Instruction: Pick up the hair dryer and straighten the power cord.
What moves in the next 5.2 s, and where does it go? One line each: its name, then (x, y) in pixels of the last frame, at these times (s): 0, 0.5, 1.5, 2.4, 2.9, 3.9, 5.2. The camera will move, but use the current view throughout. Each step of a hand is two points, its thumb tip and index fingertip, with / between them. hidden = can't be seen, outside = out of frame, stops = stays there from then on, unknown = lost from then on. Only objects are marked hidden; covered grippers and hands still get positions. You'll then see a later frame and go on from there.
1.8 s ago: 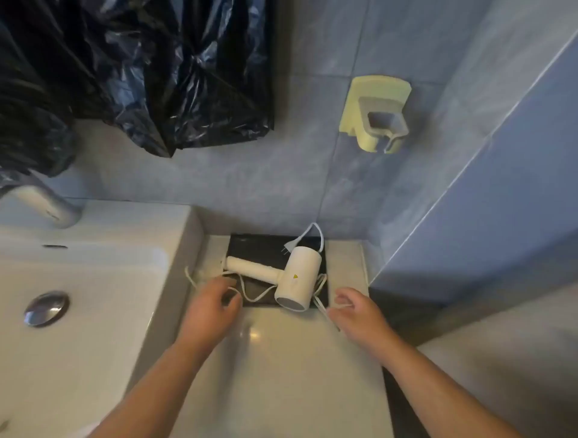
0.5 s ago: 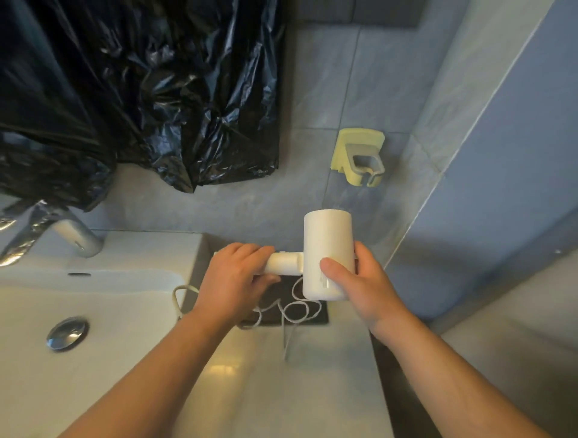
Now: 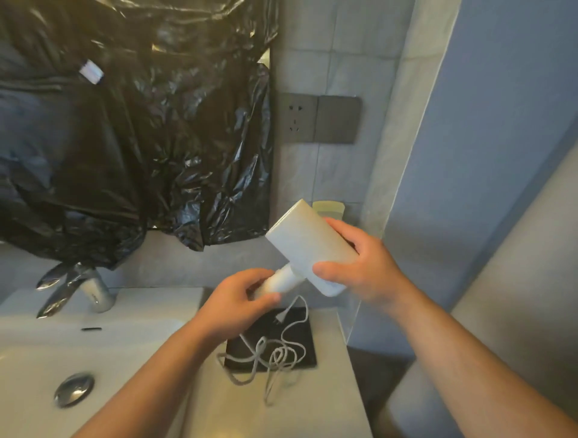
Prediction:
white hair dryer with power cord: (307, 253) (295, 212) (224, 196) (184, 219) (194, 233) (237, 276) (181, 207)
left hand: (279, 294)/(283, 283) (278, 273)/(282, 270) (196, 176)/(200, 175) (184, 219)/(191, 200) (194, 218)/(213, 218) (238, 160)/(241, 132) (89, 73)/(106, 73)
right hand: (317, 268)/(311, 223) (302, 241)/(299, 215) (253, 246)/(253, 250) (302, 203)/(299, 180) (269, 181)/(263, 170) (230, 206)/(228, 197) (312, 249)/(308, 245)

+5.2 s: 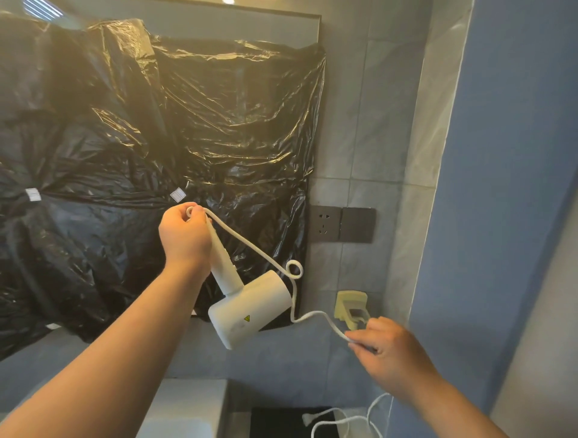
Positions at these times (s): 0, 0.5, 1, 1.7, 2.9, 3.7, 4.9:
white hair dryer with power cord: (246, 303) (270, 317) (265, 324) (282, 292) (310, 270) (315, 251) (303, 324)
left hand: (197, 208)/(205, 206) (230, 209)/(237, 206) (239, 207)/(246, 205) (205, 219)/(206, 212) (267, 288)/(264, 264) (284, 263)/(270, 286) (286, 314)/(255, 305)
right hand: (351, 342)/(346, 338) (324, 279)/(323, 257) (312, 285)/(299, 293) (307, 314)/(315, 314) (345, 275)/(336, 288) (328, 288)/(328, 305) (322, 296)/(328, 305)

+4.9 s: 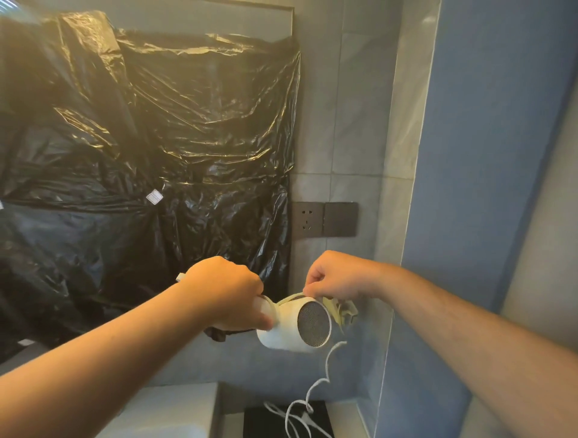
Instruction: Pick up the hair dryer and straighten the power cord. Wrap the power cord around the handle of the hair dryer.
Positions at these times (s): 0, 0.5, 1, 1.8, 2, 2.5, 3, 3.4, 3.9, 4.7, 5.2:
white hair dryer with power cord: (288, 321) (278, 245) (280, 228) (293, 233) (293, 236) (303, 238) (288, 256) (280, 248) (251, 231) (273, 257) (278, 247)
left hand: (270, 312)/(239, 305) (260, 256)/(235, 260) (264, 247)/(259, 280) (273, 257)/(304, 293) (277, 262)/(310, 294) (269, 264)/(287, 305) (294, 290)/(300, 246) (297, 259)/(290, 241) (281, 232)/(247, 220) (296, 292)/(268, 230) (301, 287)/(269, 212)
right hand: (306, 292)/(312, 301) (286, 271)/(280, 274) (292, 261)/(290, 271) (308, 244)/(309, 278) (305, 250)/(302, 280) (309, 260)/(317, 279) (296, 267)/(308, 287) (316, 253)/(300, 260) (287, 277)/(280, 297) (296, 257)/(306, 270) (305, 252)/(316, 264)

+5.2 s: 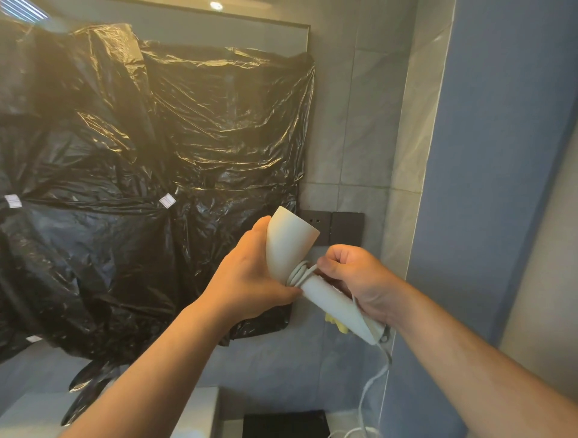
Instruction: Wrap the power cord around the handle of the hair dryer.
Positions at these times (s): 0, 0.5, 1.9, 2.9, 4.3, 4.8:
white hair dryer with power cord: (289, 255) (286, 256) (260, 237) (254, 250) (258, 260) (279, 288)
left hand: (311, 294)/(282, 220) (304, 298)/(283, 223) (288, 259)/(241, 209) (271, 282)/(249, 222) (280, 301)/(258, 226) (305, 330)/(275, 248)
right hand: (316, 260)/(326, 272) (306, 261)/(316, 269) (288, 276)/(284, 279) (286, 281)/(278, 266) (287, 276)/(286, 283) (316, 305)/(315, 311)

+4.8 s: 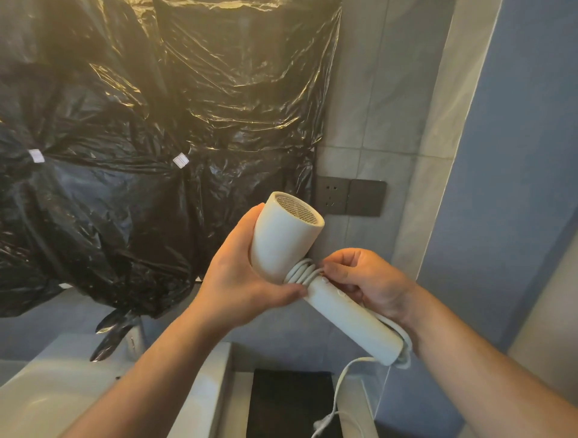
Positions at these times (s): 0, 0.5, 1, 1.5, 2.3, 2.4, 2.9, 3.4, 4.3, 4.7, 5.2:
white hair dryer with power cord: (285, 250) (334, 312) (308, 373) outside outside outside outside outside outside outside outside
left hand: (310, 294)/(283, 208) (368, 362)/(332, 268) (341, 426)/(309, 343) outside outside outside outside outside outside outside outside
right hand: (323, 270)/(322, 276) (382, 339)/(349, 338) (342, 382)/(335, 390) outside outside outside outside outside outside outside outside

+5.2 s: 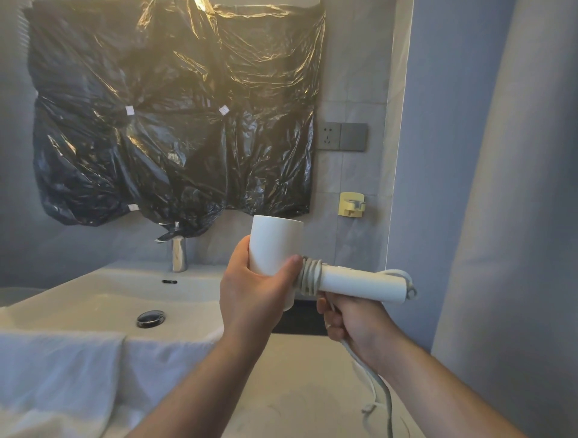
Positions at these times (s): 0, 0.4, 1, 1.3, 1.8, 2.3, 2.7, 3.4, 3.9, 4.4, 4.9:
white hair dryer with power cord: (281, 265) (277, 259) (291, 268) (292, 268) (299, 269) (290, 268) (278, 270) (278, 267) (280, 269) (291, 282) (296, 281)
left hand: (297, 256)/(275, 244) (294, 255)/(263, 237) (308, 281)/(280, 234) (308, 276)/(288, 238) (313, 279)/(296, 237) (302, 264)/(290, 247) (290, 261)/(274, 252) (294, 261)/(262, 237) (297, 270)/(268, 240) (305, 294)/(283, 252) (308, 284)/(295, 253)
right hand: (321, 289)/(318, 286) (309, 313)/(307, 327) (325, 295)/(323, 301) (330, 295)/(332, 294) (336, 304)/(338, 307) (340, 283)/(338, 280) (313, 298)/(315, 295) (312, 305)/(308, 324) (326, 299)/(313, 312) (324, 320)/(336, 322) (343, 302)/(340, 304)

